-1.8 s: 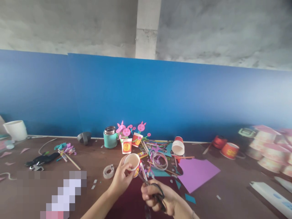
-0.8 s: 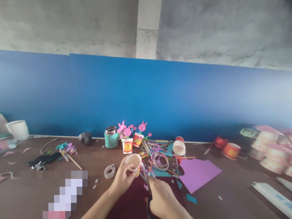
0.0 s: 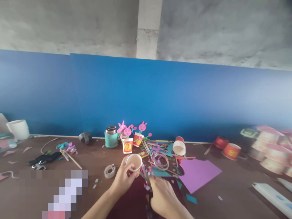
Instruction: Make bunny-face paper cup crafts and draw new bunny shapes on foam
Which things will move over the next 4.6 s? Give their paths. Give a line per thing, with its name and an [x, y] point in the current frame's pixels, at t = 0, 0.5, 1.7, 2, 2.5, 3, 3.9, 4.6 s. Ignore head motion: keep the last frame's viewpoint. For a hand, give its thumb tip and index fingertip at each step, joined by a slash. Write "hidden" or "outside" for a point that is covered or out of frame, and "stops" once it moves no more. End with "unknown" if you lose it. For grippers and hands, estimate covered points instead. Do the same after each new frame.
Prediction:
red paper cup: [134, 164] [133, 162] [135, 161] [135, 158] [134, 164] [125, 158] [133, 163] [132, 162]
black-handled scissors: [148, 184] [148, 187] [151, 179] [150, 185] [148, 184] [151, 186] [152, 182] [152, 182]
left hand: [136, 170]/[135, 172] [136, 169]/[135, 173] [132, 164]/[131, 155] [135, 166]/[129, 153] [138, 169]/[133, 156] [127, 157]/[123, 153] [125, 157]/[136, 161] [125, 157]/[131, 155]
right hand: [150, 198]/[147, 186] [143, 200]/[145, 193] [154, 184]/[150, 170] [144, 195]/[145, 188] [147, 199]/[147, 186] [153, 192]/[151, 169] [167, 172]/[163, 169] [163, 166]/[161, 167]

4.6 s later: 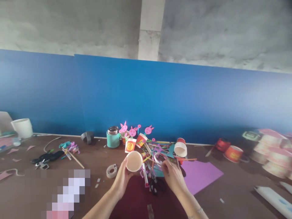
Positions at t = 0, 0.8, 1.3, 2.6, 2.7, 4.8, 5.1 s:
red paper cup: [134, 162] [137, 169] [135, 170] [136, 170] [136, 170] [136, 167] [136, 166]
thin wooden stick: [167, 161] [144, 175] [143, 175] [144, 176] [144, 176] [162, 161] [170, 161]
left hand: [127, 158]/[133, 156] [131, 163]/[135, 162] [131, 161]/[136, 159] [131, 162]/[136, 160] [131, 162]/[136, 160] [144, 173]/[140, 163] [142, 171]/[135, 158]
right hand: [165, 167]/[163, 168] [147, 179]/[142, 177] [146, 179]/[140, 173] [146, 180]/[144, 188] [145, 179]/[144, 188] [177, 156]/[175, 159] [182, 155]/[178, 160]

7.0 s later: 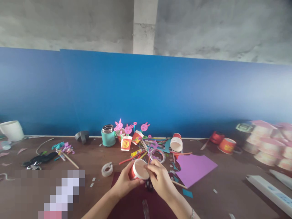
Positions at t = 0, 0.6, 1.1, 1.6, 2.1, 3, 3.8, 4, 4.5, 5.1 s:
red paper cup: [140, 170] [139, 171] [139, 171] [139, 166] [141, 170] [144, 175] stops
thin wooden stick: [165, 177] [162, 181] [161, 181] [145, 165] [142, 167] [172, 160] [159, 171] [159, 170] [158, 167] [156, 164]
left hand: [144, 182]/[141, 161] [146, 183]/[142, 163] [147, 183]/[142, 164] [145, 178]/[139, 161] [147, 184]/[143, 162] [147, 191]/[144, 165] [147, 186]/[144, 166] stops
right hand: [148, 168]/[143, 169] [148, 169]/[143, 173] [148, 169]/[144, 174] [152, 166]/[152, 163] [156, 157]/[154, 166] [175, 149]/[173, 156] [148, 167]/[147, 167] [148, 166]/[148, 166] [149, 166]/[150, 168] [148, 166]/[148, 167]

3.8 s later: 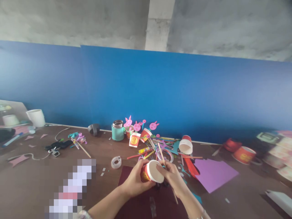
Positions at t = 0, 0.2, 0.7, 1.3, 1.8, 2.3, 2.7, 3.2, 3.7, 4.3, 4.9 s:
red paper cup: [153, 172] [153, 173] [154, 174] [153, 172] [154, 171] [146, 162] [146, 163] [144, 163] [146, 165] [145, 162] [152, 169]
thin wooden stick: [167, 171] [167, 170] [166, 167] [164, 164] [167, 164] [164, 157] [164, 164] [163, 166] [165, 167] [166, 165] [164, 162]
left hand: [154, 184]/[152, 164] [154, 184]/[152, 164] [155, 185]/[154, 166] [155, 184]/[152, 164] [156, 187]/[149, 158] [149, 171]/[146, 154] [150, 174]/[147, 156] [147, 175]/[145, 155] [151, 177]/[148, 157] [150, 171]/[146, 156] [149, 181]/[150, 160]
right hand: [156, 165]/[155, 166] [156, 165]/[156, 165] [157, 164]/[158, 167] [157, 164]/[156, 165] [159, 164]/[158, 163] [163, 159]/[160, 159] [161, 164]/[156, 161] [163, 167]/[154, 162] [162, 167]/[155, 165] [163, 166]/[157, 164] [158, 162]/[155, 161]

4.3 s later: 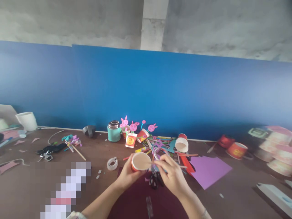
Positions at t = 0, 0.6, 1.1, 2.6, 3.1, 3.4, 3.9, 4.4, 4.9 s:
red paper cup: [141, 162] [148, 168] hidden [140, 161] [144, 166] [146, 167] [130, 156] [124, 154] [123, 154]
thin wooden stick: [162, 164] [160, 161] [160, 167] [156, 166] [155, 163] [155, 162] [156, 157] [143, 169] [145, 167]
left hand: [146, 171]/[142, 156] [146, 181]/[146, 159] unknown
right hand: [159, 165]/[153, 163] [154, 162]/[151, 160] [158, 164]/[152, 161] [152, 164]/[154, 172] [151, 165]/[150, 166] [151, 166]/[153, 170] [157, 159]/[155, 163] [147, 172]/[146, 179] [150, 169]/[150, 177]

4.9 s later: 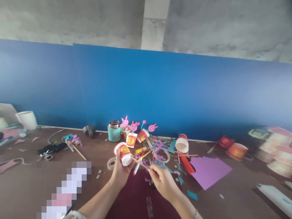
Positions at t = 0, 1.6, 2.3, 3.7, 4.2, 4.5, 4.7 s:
red paper cup: [124, 154] [128, 154] [129, 156] stops
black-handled scissors: [154, 180] [154, 180] [148, 168] [142, 172] [140, 175] [149, 173] [145, 172]
thin wooden stick: [146, 167] [154, 193] stops
left hand: [121, 151]/[127, 151] [127, 151]/[133, 155] [127, 152]/[133, 156] [130, 152]/[134, 152] [131, 153]/[132, 149] [133, 154]/[134, 150] [133, 154]/[134, 150]
right hand: [150, 170]/[150, 177] [154, 172]/[149, 164] [157, 166]/[151, 152] [143, 175]/[137, 170] [145, 175]/[138, 163] [145, 168]/[139, 168] [144, 173]/[138, 168]

